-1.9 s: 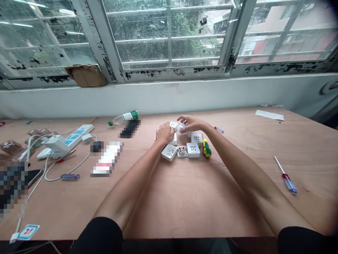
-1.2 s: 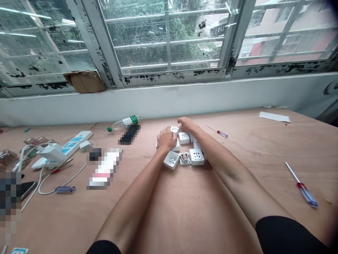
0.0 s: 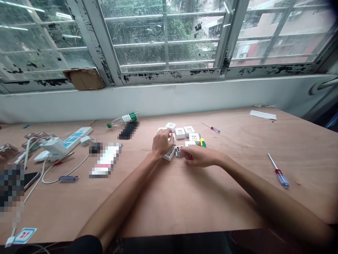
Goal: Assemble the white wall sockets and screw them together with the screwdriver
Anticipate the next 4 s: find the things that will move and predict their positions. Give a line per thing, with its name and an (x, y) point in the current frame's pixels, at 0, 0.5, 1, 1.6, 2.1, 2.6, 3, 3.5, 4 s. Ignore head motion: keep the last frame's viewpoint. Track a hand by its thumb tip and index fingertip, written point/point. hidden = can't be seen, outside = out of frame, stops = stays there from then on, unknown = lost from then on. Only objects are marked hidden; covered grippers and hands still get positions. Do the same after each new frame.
white socket cover: (169, 155) (168, 149) (167, 147) (174, 142) (176, 138) (180, 141) (180, 139) (180, 139) (181, 135)
left hand: (172, 135)/(173, 133) (178, 146)/(174, 141) (172, 142)/(172, 138) (176, 136)/(178, 132) (176, 132)/(177, 129) (174, 134)/(177, 135) (174, 135)/(177, 135) (177, 132)/(177, 134) (179, 134)/(169, 131)
right hand: (192, 160)/(185, 161) (189, 148)/(186, 149) (187, 147)/(182, 145) (179, 153)/(178, 140) (184, 148)/(177, 141) (183, 148)/(179, 140) (186, 147)/(181, 143) (183, 148)/(183, 145) (188, 145)/(183, 139)

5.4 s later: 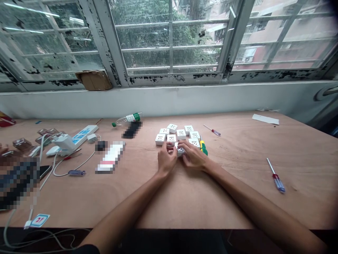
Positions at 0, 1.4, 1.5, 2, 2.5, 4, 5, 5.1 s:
white socket cover: (180, 147) (180, 149) (181, 149) (181, 150) (180, 149) (187, 148) stops
left hand: (177, 147)/(174, 145) (185, 155)/(180, 143) (185, 155)/(180, 143) (184, 155)/(181, 144) (183, 156)/(181, 144) (188, 154)/(186, 143) stops
right hand: (186, 156)/(176, 150) (193, 145)/(189, 146) (191, 146)/(186, 145) (188, 150)/(181, 146) (187, 150)/(181, 147) (192, 147)/(186, 145) (191, 149)/(184, 148) (191, 149)/(184, 148)

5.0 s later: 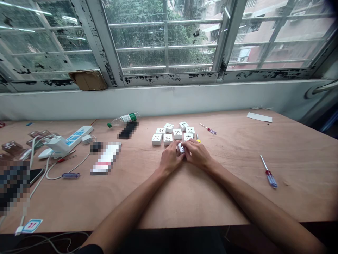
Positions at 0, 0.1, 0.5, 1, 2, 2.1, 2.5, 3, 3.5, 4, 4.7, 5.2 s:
green and yellow screwdriver: (199, 141) (199, 141) (199, 141) (198, 139) (198, 133) (199, 133) (197, 135) (195, 137) (192, 133) (187, 129) stops
left hand: (182, 153)/(182, 143) (182, 153)/(181, 143) (182, 153)/(181, 144) (185, 153)/(182, 141) (186, 153)/(182, 144) (186, 153)/(182, 147) stops
right hand: (188, 148)/(180, 148) (187, 148)/(181, 148) (187, 149)/(180, 148) (194, 144)/(193, 142) (195, 138)/(200, 128) (194, 139)/(200, 128) (192, 141)/(199, 129) (190, 142)/(197, 130) (188, 139)/(190, 125) (187, 134)/(182, 127) stops

